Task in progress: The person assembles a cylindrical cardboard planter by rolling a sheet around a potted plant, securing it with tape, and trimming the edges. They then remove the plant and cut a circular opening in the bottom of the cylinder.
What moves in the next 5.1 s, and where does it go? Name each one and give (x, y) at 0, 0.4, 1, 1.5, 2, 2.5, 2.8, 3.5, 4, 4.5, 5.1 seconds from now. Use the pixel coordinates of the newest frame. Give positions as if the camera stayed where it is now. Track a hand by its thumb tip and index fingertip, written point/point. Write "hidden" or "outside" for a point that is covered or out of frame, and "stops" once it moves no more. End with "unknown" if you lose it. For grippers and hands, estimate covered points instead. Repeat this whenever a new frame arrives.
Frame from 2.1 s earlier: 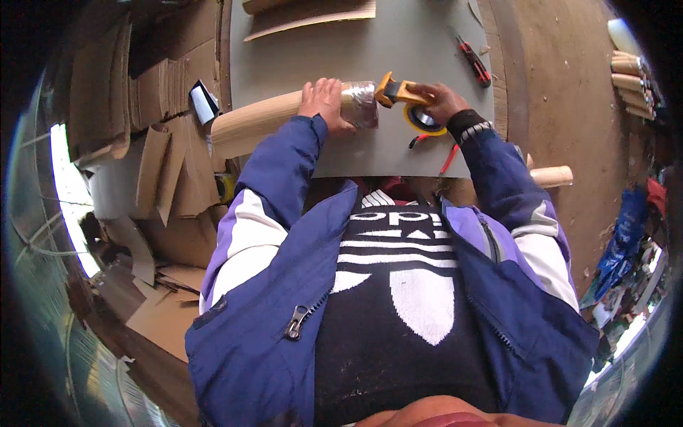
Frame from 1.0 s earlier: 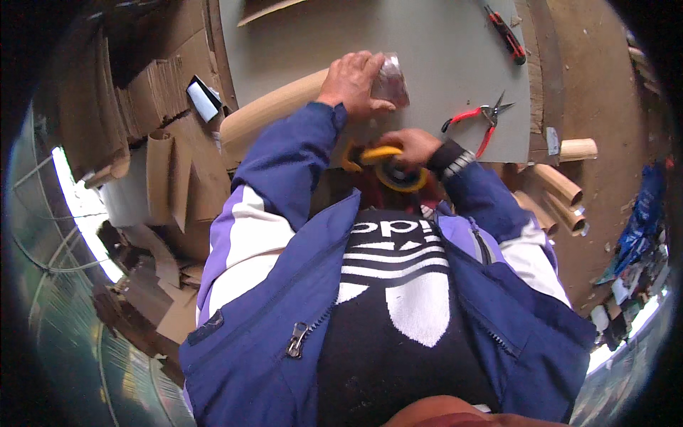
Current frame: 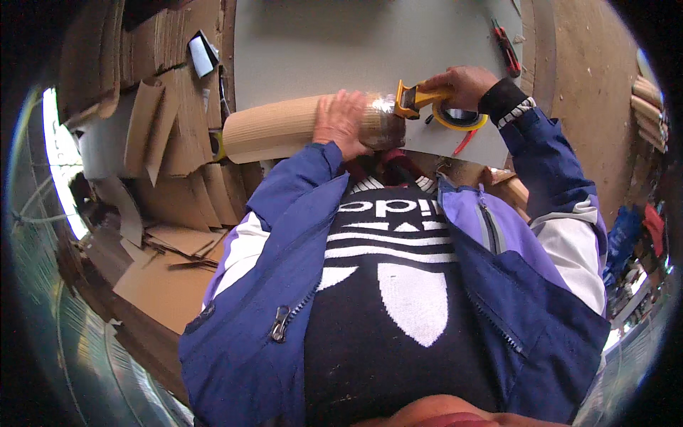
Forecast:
cardboard tube with potted plant inside: (309, 126) (321, 110) (347, 112) (333, 86) (307, 87) (337, 52) (372, 122) (373, 93) (358, 164) (339, 176) (340, 180)
yellow tape dispenser: (441, 105) (425, 111) (390, 177) (394, 191) (410, 165) (475, 141) (477, 162) (484, 132) (492, 81) (445, 117) (397, 139)
left hand: (366, 148)/(357, 94) (385, 138)/(388, 84) (384, 110)/(377, 66) (372, 65)/(366, 28) (230, 127)/(224, 130) (285, 82)/(286, 69) (298, 146)/(301, 108) (320, 24)/(331, 6) (329, 105)/(352, 76) (290, 82)/(332, 88) (290, 116)/(284, 132)
right hand: (449, 104)/(426, 86) (433, 114)/(424, 89) (393, 177)/(383, 153) (394, 191)/(383, 170) (414, 165)/(416, 139) (477, 147)/(491, 120) (480, 169)/(496, 146) (486, 142)/(501, 113) (499, 105)/(525, 59) (459, 152)/(476, 81) (429, 167)/(412, 97)

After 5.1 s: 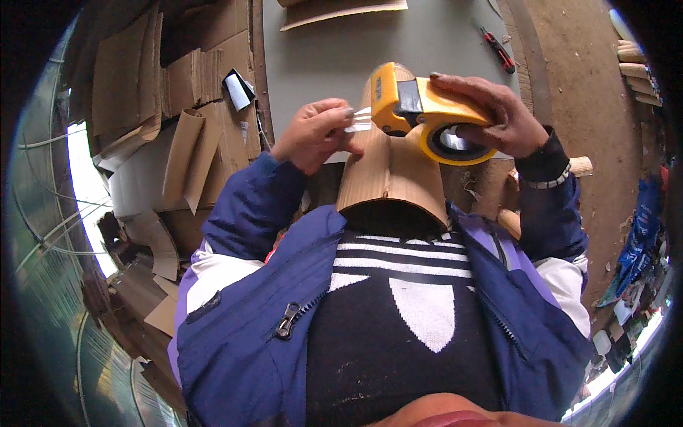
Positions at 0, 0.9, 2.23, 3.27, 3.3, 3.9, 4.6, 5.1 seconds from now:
cardboard tube with potted plant inside: (392, 160) (392, 157) (331, 147) (290, 163) (289, 163) (272, 123) (313, 110) (309, 82)
yellow tape dispenser: (432, 115) (443, 120) (417, 110) (384, 130) (389, 121) (528, 110) (543, 116) (543, 116)
left hand: (345, 110)/(341, 124) (340, 202)/(352, 149) (304, 200)/(289, 166) (266, 203)/(250, 179) (263, 200)/(250, 177) (212, 126)/(211, 113) (250, 105)/(243, 87) (270, 87)/(252, 65)
right hand: (461, 134)/(437, 81) (444, 111)/(410, 80) (432, 119)/(395, 95) (398, 131)/(375, 116) (395, 125)/(374, 107) (516, 116)/(524, 104) (467, 111)/(488, 93) (461, 131)/(478, 106)

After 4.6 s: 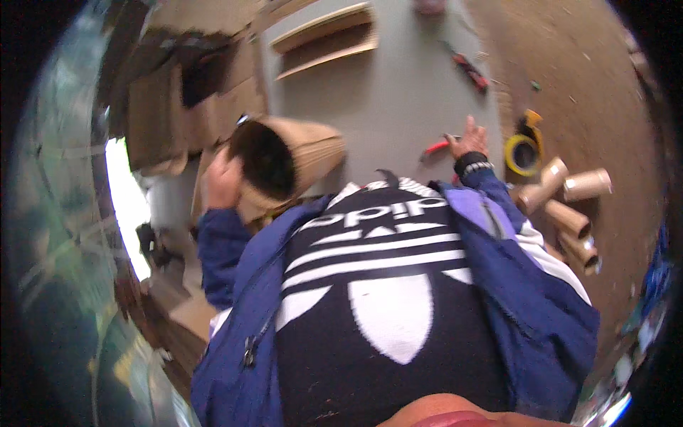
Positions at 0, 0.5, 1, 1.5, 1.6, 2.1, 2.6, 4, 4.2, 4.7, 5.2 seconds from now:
cardboard tube with potted plant inside: (284, 157) (264, 143) (256, 162) (267, 146) (270, 145) (272, 154) (268, 159) (289, 146) (280, 146) stops
red-handled pruning shears: (444, 144) (441, 138) (390, 160) (302, 182) (274, 182) (218, 187) (209, 190) (197, 173) stops
left hand: (235, 158)/(232, 143) (235, 151)/(231, 131) (233, 141)/(234, 128) (241, 111)/(250, 100) (244, 112)/(254, 101) (251, 122)/(260, 111) (248, 126)/(257, 117) (260, 122)/(268, 104) (256, 126)/(260, 110) (259, 124)/(265, 110) (259, 118)/(264, 107)
right hand: (448, 138)/(470, 117) (445, 159)/(462, 132) (440, 165)/(425, 155) (382, 200)/(388, 170) (373, 199)/(384, 160) (349, 201)/(327, 144) (345, 182)/(308, 139) (354, 121)/(307, 97) (356, 117)/(307, 94) (356, 107)/(306, 87) (368, 116)/(319, 88)

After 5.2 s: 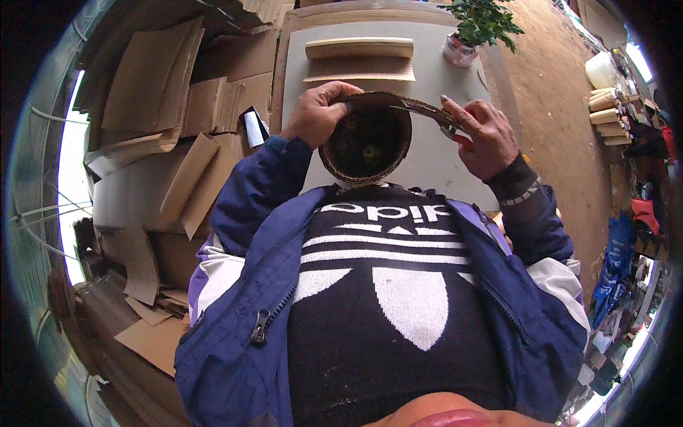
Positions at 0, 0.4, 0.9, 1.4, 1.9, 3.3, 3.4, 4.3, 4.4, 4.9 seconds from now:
cardboard tube with potted plant inside: (366, 139) (371, 143) (379, 132) (388, 130) (385, 136) (396, 135) (396, 136) (402, 126) (404, 128) (404, 141)
red-handled pruning shears: (441, 121) (444, 126) (447, 115) (452, 116) (454, 119) (450, 109) (451, 109) (454, 93) (455, 95) (467, 110)
thin cardboard strip: (423, 106) (423, 106) (423, 106) (423, 106) (469, 119) (478, 121) (479, 121) (485, 102) (488, 103) (496, 123)
left hand: (350, 105)/(362, 96) (363, 107)/(371, 99) (364, 106)/(371, 96) (357, 107)/(363, 95) (354, 109)/(363, 98) (375, 98)/(378, 90) (372, 102)/(376, 94) (376, 99)/(383, 83) (377, 107)/(386, 90) (386, 106)/(396, 81)
right hand: (466, 138)/(444, 102) (465, 140)/(446, 106) (470, 131)/(451, 99) (478, 128)/(457, 95) (480, 138)/(461, 106) (469, 126)/(455, 100) (468, 125)/(452, 97) (467, 99)/(452, 76) (468, 99)/(453, 75) (475, 112)/(460, 93)

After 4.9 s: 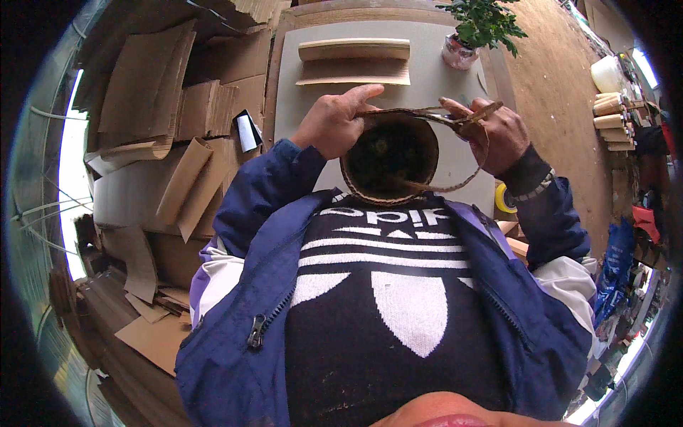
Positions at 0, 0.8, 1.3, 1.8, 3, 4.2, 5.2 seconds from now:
cardboard tube with potted plant inside: (388, 157) (394, 143) (400, 148) (381, 149) (380, 125) (375, 119) (375, 119)
red-handled pruning shears: (457, 125) (448, 105) (444, 104) (451, 95) (443, 175) (473, 182) (473, 182)
thin cardboard strip: (486, 144) (488, 115) (497, 115) (437, 130) (453, 149) (411, 154) (415, 185)
left hand: (371, 120)/(382, 93) (370, 116)/(377, 102) (374, 127)/(381, 111) (347, 127)/(359, 111) (309, 112)/(310, 104) (292, 109)/(313, 101) (295, 203)/(298, 196)
right hand: (466, 127)/(450, 107) (465, 113)/(457, 100) (464, 108)/(441, 88) (438, 115)/(437, 101) (436, 197)/(438, 170) (407, 163)/(403, 164) (367, 190)/(371, 188)

